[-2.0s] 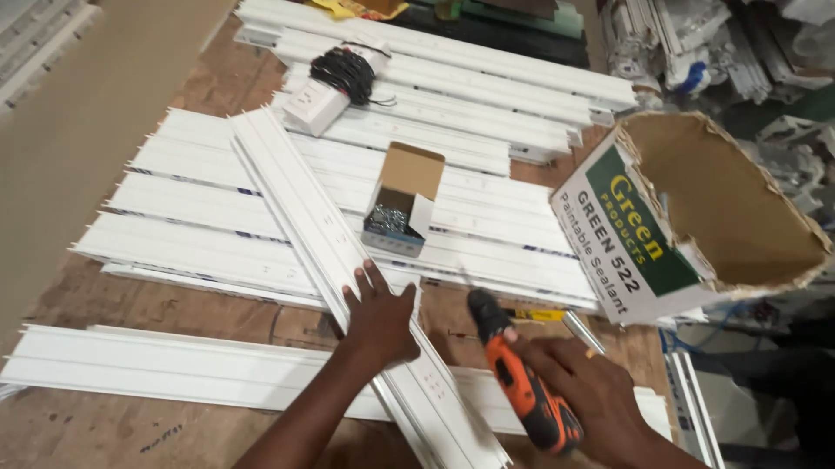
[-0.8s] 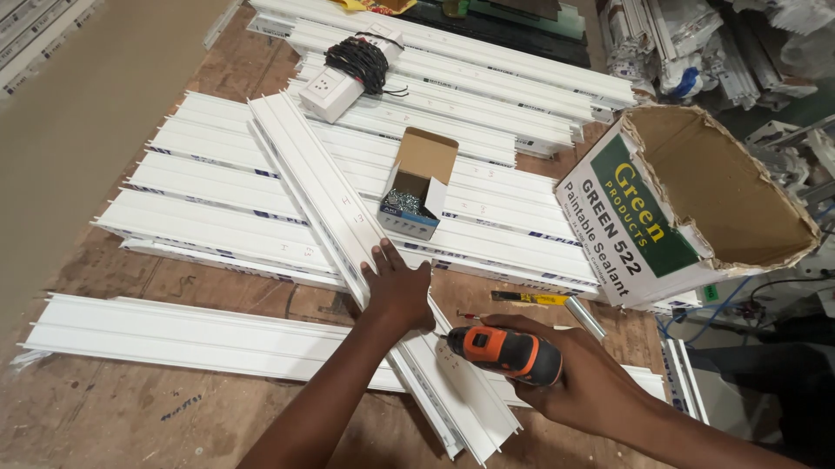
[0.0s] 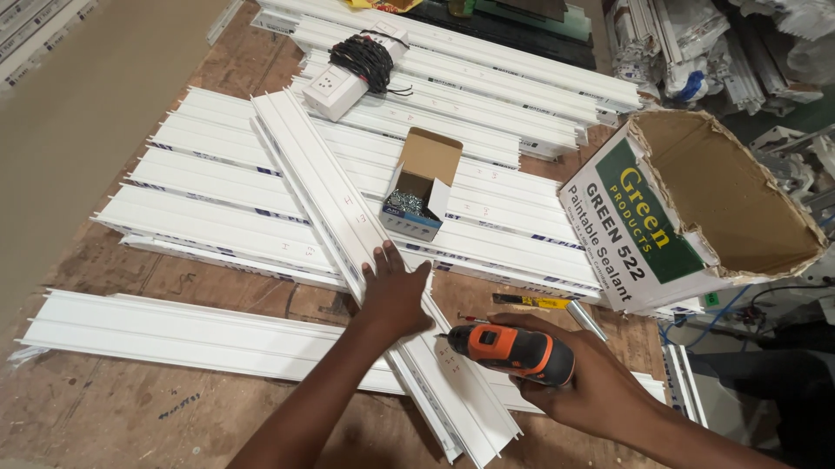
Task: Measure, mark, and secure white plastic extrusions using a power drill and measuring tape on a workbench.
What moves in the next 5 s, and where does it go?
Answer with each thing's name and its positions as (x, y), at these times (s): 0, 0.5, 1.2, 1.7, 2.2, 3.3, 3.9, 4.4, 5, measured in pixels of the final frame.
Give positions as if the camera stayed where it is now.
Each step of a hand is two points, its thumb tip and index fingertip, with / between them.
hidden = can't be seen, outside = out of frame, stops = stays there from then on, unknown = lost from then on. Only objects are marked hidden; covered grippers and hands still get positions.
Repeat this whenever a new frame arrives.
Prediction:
orange and black cordless drill: (514, 350) (515, 347) (513, 337) (507, 323) (501, 320) (482, 294) (476, 293) stops
left hand: (426, 333)/(422, 263) (432, 342)/(446, 305) (436, 338)/(448, 310) (426, 333)/(451, 300) (425, 337)/(451, 304) (519, 309)/(519, 278) (513, 307)/(509, 272) stops
right hand: (517, 393)/(487, 316) (522, 390)/(490, 311) (516, 376)/(489, 295) (505, 360)/(477, 298) (501, 358)/(474, 304) (478, 344)/(466, 304) stops

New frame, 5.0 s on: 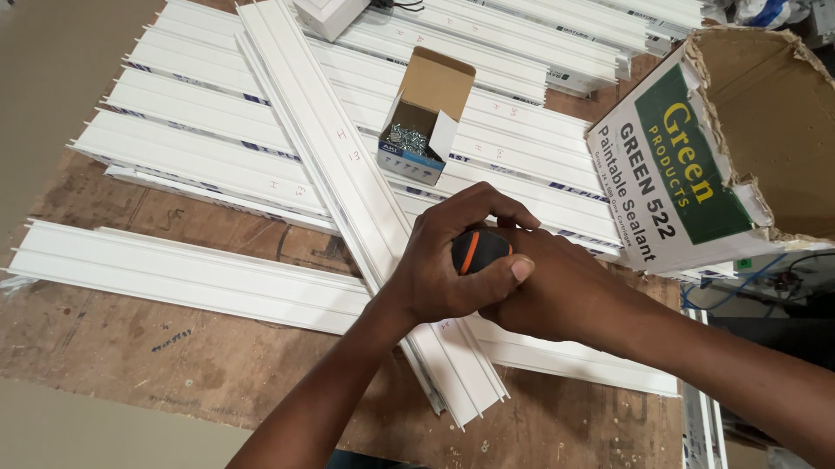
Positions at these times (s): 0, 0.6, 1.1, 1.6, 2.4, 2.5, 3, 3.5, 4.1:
orange and black cordless drill: (481, 253) (480, 251) (484, 253) (483, 270) (482, 256) (482, 256) (478, 262) stops
left hand: (524, 273)/(525, 229) (521, 270)/(520, 225) (522, 274)/(518, 231) (472, 319)/(440, 257) (504, 277)/(469, 241) (502, 277)/(477, 236) (494, 283)/(474, 234) (493, 280)/(475, 232) (490, 277)/(475, 229)
right hand: (477, 310)/(476, 271) (479, 305)/(479, 269) (479, 307)/(478, 272) (476, 319)/(464, 267) (471, 307)/(471, 262) (469, 302)/(462, 247) (485, 305)/(469, 241) (480, 303)/(463, 234) (489, 306)/(469, 246)

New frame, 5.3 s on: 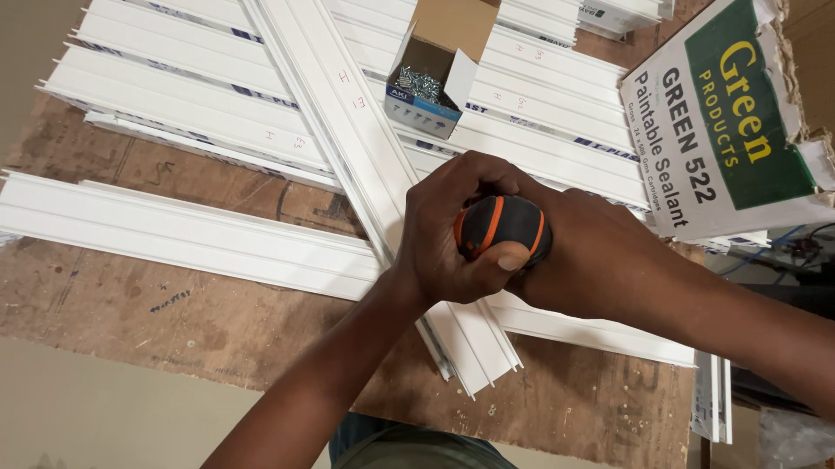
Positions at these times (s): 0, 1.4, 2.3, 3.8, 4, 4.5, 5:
orange and black cordless drill: (504, 229) (498, 231) (538, 257) (552, 300) (557, 305) (579, 316) (555, 245)
left hand: (525, 253)/(505, 187) (516, 256)/(501, 187) (449, 149)/(447, 137) (437, 100)/(440, 101) (432, 105)/(438, 98) (447, 75)/(429, 65) (425, 189)/(415, 182)
right hand: (502, 281)/(487, 208) (496, 284)/(485, 212) (523, 298)/(484, 218) (547, 333)/(550, 249) (550, 342)/(553, 251) (573, 366)/(559, 273) (520, 293)/(531, 213)

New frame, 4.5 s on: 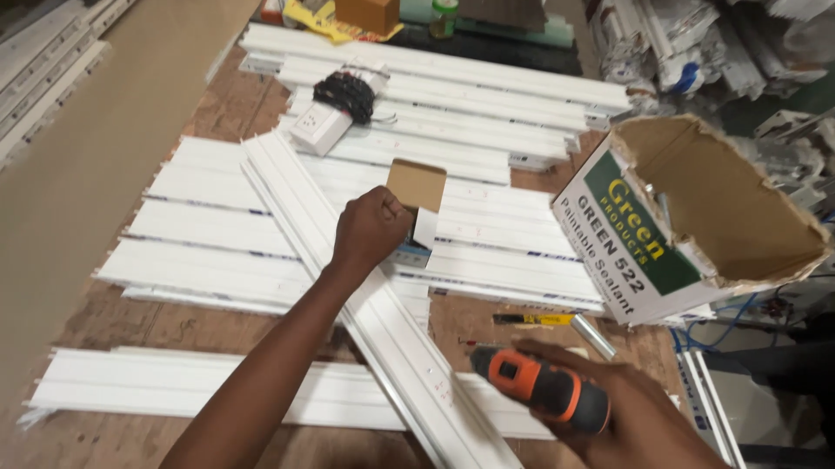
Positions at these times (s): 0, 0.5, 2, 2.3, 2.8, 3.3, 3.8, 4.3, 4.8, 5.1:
orange and black cordless drill: (541, 387) (503, 335) (438, 288) (438, 289) (436, 291) (436, 283) (431, 280) (433, 282) stops
left hand: (409, 225)/(396, 221) (409, 308)/(401, 304) (386, 323)/(406, 321) (385, 325)/(403, 326) (385, 327)/(400, 329) (449, 277)/(468, 257) (444, 274)/(465, 257) (442, 274)/(465, 255) (449, 276)/(467, 256) (449, 276)/(467, 257)
right hand: (548, 430)/(519, 355) (489, 376)/(485, 314) (443, 327)/(432, 293) (442, 328)/(435, 299) (438, 328)/(431, 294) (439, 330)/(450, 295) (440, 326)/(447, 299) (441, 326)/(453, 302) (447, 326)/(454, 302) (453, 327)/(462, 310)

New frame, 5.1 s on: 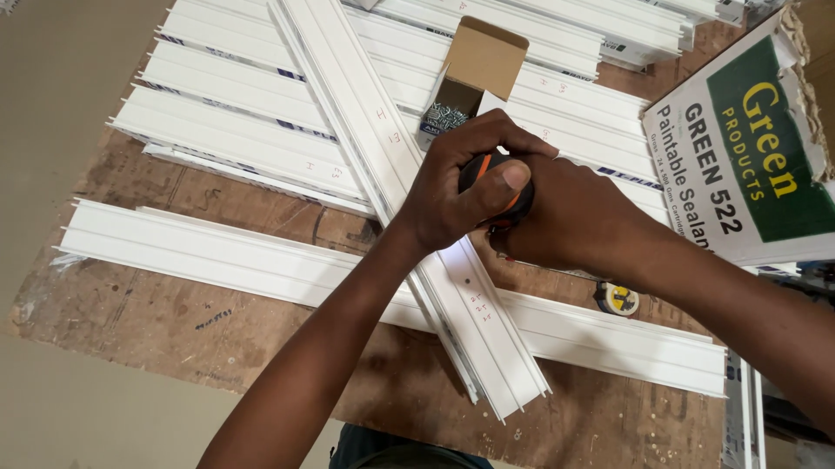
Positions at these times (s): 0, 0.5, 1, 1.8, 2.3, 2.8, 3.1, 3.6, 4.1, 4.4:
orange and black cordless drill: (497, 186) (501, 183) (505, 185) (506, 187) (517, 190) (575, 199) (554, 263) (565, 280) stops
white plastic extrusion: (398, 180) (398, 180) (398, 180) (398, 180) (398, 180) (407, 184) (402, 186) (401, 204) (395, 206) (393, 198)
left hand: (520, 179)/(544, 160) (524, 174)/(548, 155) (528, 176)/(547, 162) (526, 180)/(542, 166) (514, 181)/(536, 160) (420, 189)/(349, 176) (427, 196)/(351, 176) (398, 202)/(373, 173) (355, 188)/(378, 170) (387, 176)/(388, 166)
right hand: (498, 245)/(514, 227) (496, 237)/(512, 221) (499, 241)/(512, 228) (497, 241)/(515, 216) (508, 239)/(524, 211) (580, 244)/(579, 166) (554, 299)/(566, 230) (522, 300)/(540, 258) (432, 371)/(452, 257) (442, 373)/(444, 270)

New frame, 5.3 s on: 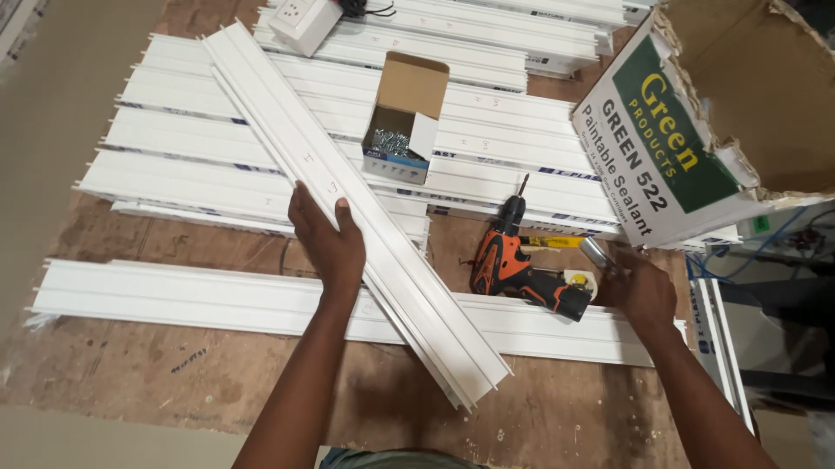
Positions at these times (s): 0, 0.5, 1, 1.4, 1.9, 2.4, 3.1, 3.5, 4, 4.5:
short silver metal channel: (598, 254) (605, 267) (505, 402) (498, 406) (498, 406) (485, 393) hidden hidden hidden hidden
left hand: (343, 203)/(298, 181) (342, 200)/(295, 188) (328, 196)/(293, 187) (329, 198)/(294, 189) (331, 198)/(296, 188) (332, 199)/(297, 189) (334, 200)/(299, 190) (335, 198)/(300, 188) (336, 198)/(298, 187) (525, 234)/(484, 202)
right hand: (608, 271)/(619, 252) (621, 288)/(630, 277) (532, 425)/(529, 415) (522, 431)/(518, 419) (520, 425)/(515, 411) (499, 399)/(491, 380) (489, 376)/(483, 366) (589, 264)/(595, 245) (556, 286)/(552, 257) (563, 282)/(552, 256)

